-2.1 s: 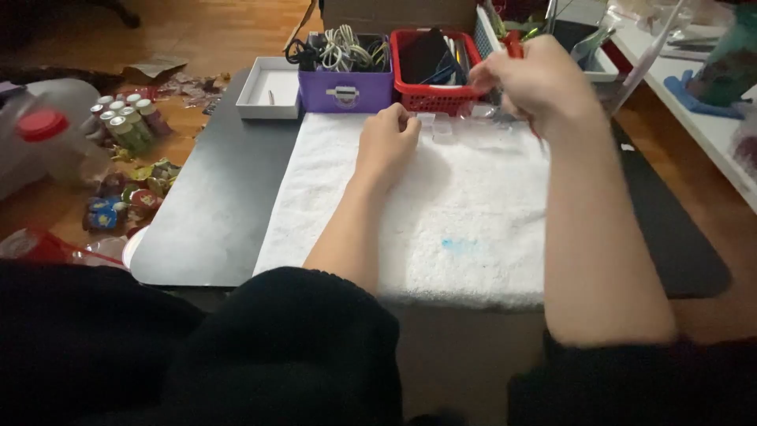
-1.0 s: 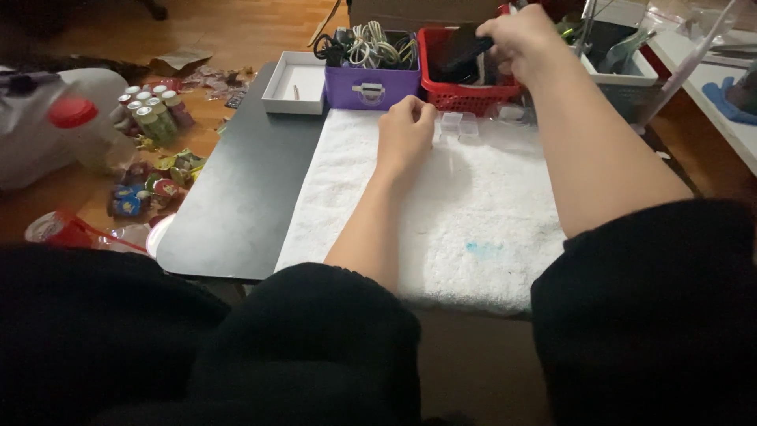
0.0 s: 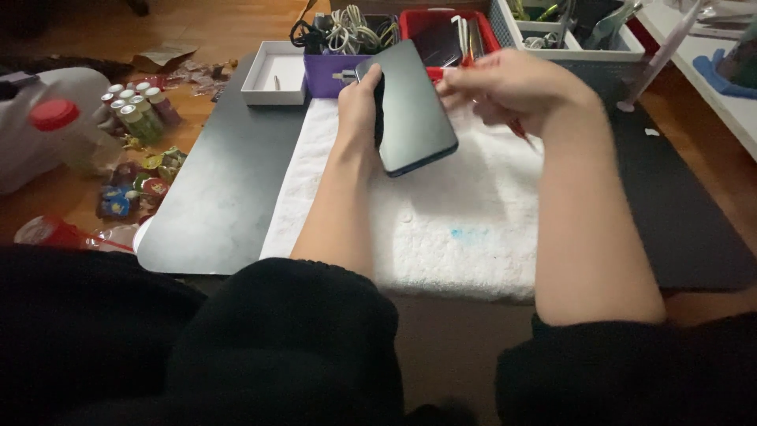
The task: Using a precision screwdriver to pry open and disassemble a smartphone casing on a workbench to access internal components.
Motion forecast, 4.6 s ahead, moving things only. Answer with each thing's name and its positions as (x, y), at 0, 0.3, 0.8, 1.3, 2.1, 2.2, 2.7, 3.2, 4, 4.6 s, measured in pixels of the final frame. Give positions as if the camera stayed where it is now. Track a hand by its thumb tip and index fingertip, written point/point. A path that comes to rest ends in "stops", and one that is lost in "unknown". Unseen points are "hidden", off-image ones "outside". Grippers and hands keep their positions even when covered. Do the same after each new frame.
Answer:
red precision screwdriver: (497, 104) (488, 101) (481, 97) (479, 99) (479, 114) (481, 115) (480, 122) stops
dark blue smartphone: (408, 109) (409, 117) (408, 116) (402, 121) (401, 130) (398, 133) (400, 141) stops
left hand: (378, 66)/(391, 78) (391, 68)/(405, 86) (389, 62)/(407, 88) (395, 69)/(408, 96) (380, 69)/(399, 96) (382, 69)/(397, 102) (388, 75)/(395, 107) (390, 77)/(396, 109) (394, 80)/(392, 114) (388, 77)/(389, 111)
right hand: (444, 80)/(435, 97) (443, 70)/(442, 81) (439, 75)/(451, 77) (438, 74)/(449, 82) (434, 95)/(439, 96) (437, 99)/(439, 96) (436, 114)/(448, 112) (444, 118)/(447, 123) (449, 120)/(463, 119) (443, 113)/(460, 113)

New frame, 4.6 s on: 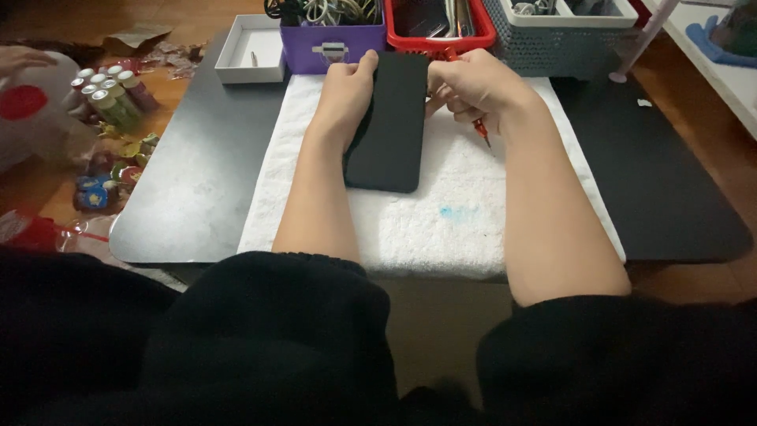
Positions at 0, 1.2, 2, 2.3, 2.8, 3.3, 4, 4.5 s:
red precision screwdriver: (468, 98) (481, 94) (602, 103) (590, 93) (406, 110) (400, 114) (413, 100) (421, 99)
dark blue smartphone: (388, 122) (388, 120) (382, 118) (384, 113) (315, 73) (328, 74) (351, 71) (342, 73)
small SIM card tray: hidden (433, 85) (540, 81) (529, 80) (369, 73) (370, 96) hidden hidden
left hand: (371, 51)/(374, 88) (371, 50)/(368, 90) (359, 51)/(365, 88) (355, 45)/(366, 82) (293, 30)/(318, 43) (295, 43)/(326, 52) (283, 46)/(319, 56) (276, 55)/(320, 46)
right hand: (431, 88)/(449, 87) (434, 86)/(440, 86) (558, 82)/(560, 92) (546, 72)/(551, 81) (378, 79)/(393, 81) (385, 103)/(388, 96) (366, 37)/(391, 71) (370, 102)/(348, 73)

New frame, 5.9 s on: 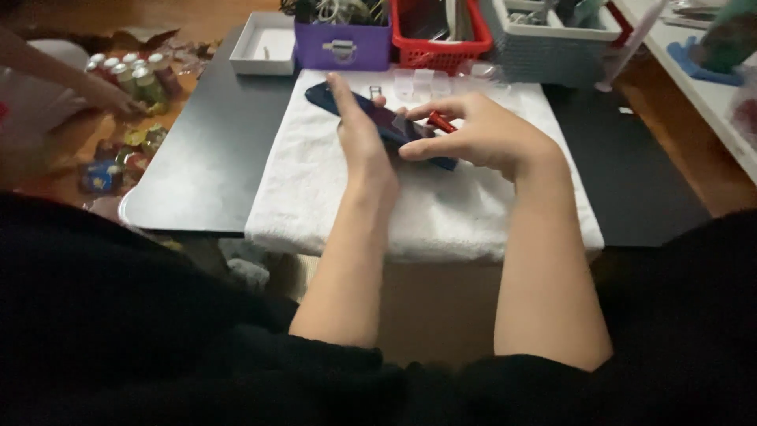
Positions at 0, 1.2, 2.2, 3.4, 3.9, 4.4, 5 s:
red precision screwdriver: (445, 123) hidden (539, 86) (502, 114) (448, 91) (384, 78) (401, 43)
dark blue smartphone: (384, 125) (382, 124) (428, 129) (424, 155) stops
dark phone back cover: hidden (394, 106) (461, 71) (419, 91) (310, 96) (286, 89) (323, 88)
left hand: (331, 76)/(377, 100) (350, 58)/(378, 83) (386, 120)/(387, 122) (372, 95)/(384, 93) (265, 101)/(260, 96) (232, 96)/(228, 85) (283, 97)/(275, 81)
right hand: (402, 154)/(400, 122) (417, 111)/(424, 129) (495, 51)/(519, 81) (473, 71)/(486, 92) (421, 102)/(428, 110) (376, 114)/(385, 85) (383, 83)/(396, 73)

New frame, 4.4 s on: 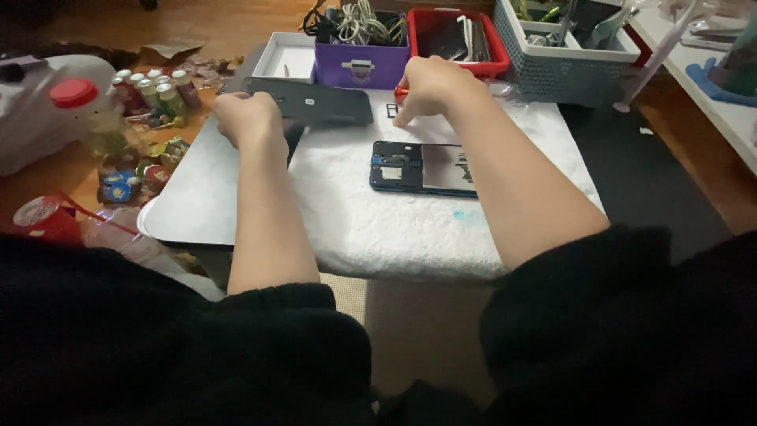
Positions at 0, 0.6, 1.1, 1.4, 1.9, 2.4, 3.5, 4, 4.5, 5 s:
red precision screwdriver: (402, 92) (421, 59) (406, 74) (411, 79) (421, 55) (552, 87) (532, 107) (528, 151) (540, 77) (527, 88)
dark blue smartphone: (441, 169) (441, 169) (441, 169) (441, 169) (441, 169) (446, 168) (428, 157) stops
dark phone back cover: (305, 102) (341, 102) (346, 103) (345, 103) (347, 103) stops
left hand: (253, 108)/(249, 97) (302, 109)/(295, 94) (315, 97)/(294, 98) (314, 96)/(294, 100) (314, 97)/(286, 98) (449, 208)/(431, 125) (437, 189)/(423, 148) (432, 198)/(431, 138) (504, 188)/(462, 142) (503, 189)/(466, 143)
right hand: (394, 127)/(403, 99) (401, 98)/(415, 88) (396, 110)/(412, 96) (411, 97)/(400, 97) (406, 77)/(406, 68) (564, 28)/(541, 35) (563, 81)/(539, 93) (520, 122)/(508, 145) (555, 59)/(550, 53) (532, 70)/(560, 48)

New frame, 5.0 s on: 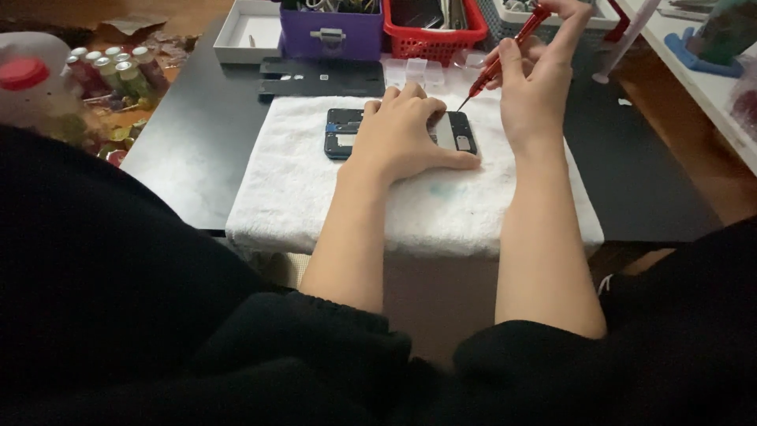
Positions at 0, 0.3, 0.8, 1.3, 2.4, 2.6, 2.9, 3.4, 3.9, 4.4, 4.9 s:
red precision screwdriver: (504, 57) (501, 58) (490, 54) (494, 55) (484, 48) stops
right hand: (510, 37)/(538, 11) (510, 37)/outside (482, 41)/(514, 0) (496, 41)/(526, 3) (470, 49)/outside (472, 52)/outside (475, 58)/outside (472, 52)/(508, 1) (469, 50)/(506, 7) (472, 51)/(512, 0) (480, 53)/(507, 0)

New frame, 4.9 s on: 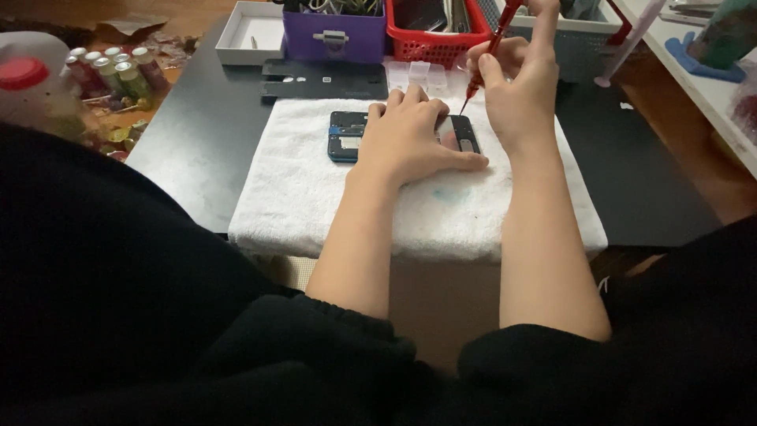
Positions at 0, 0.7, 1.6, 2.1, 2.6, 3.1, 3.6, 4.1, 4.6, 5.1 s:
right hand: (482, 55)/(510, 3) (483, 52)/outside (478, 52)/(515, 0) (489, 53)/outside (483, 45)/outside (490, 46)/(507, 1) (481, 43)/outside (493, 46)/outside (476, 53)/(511, 0) (480, 47)/outside

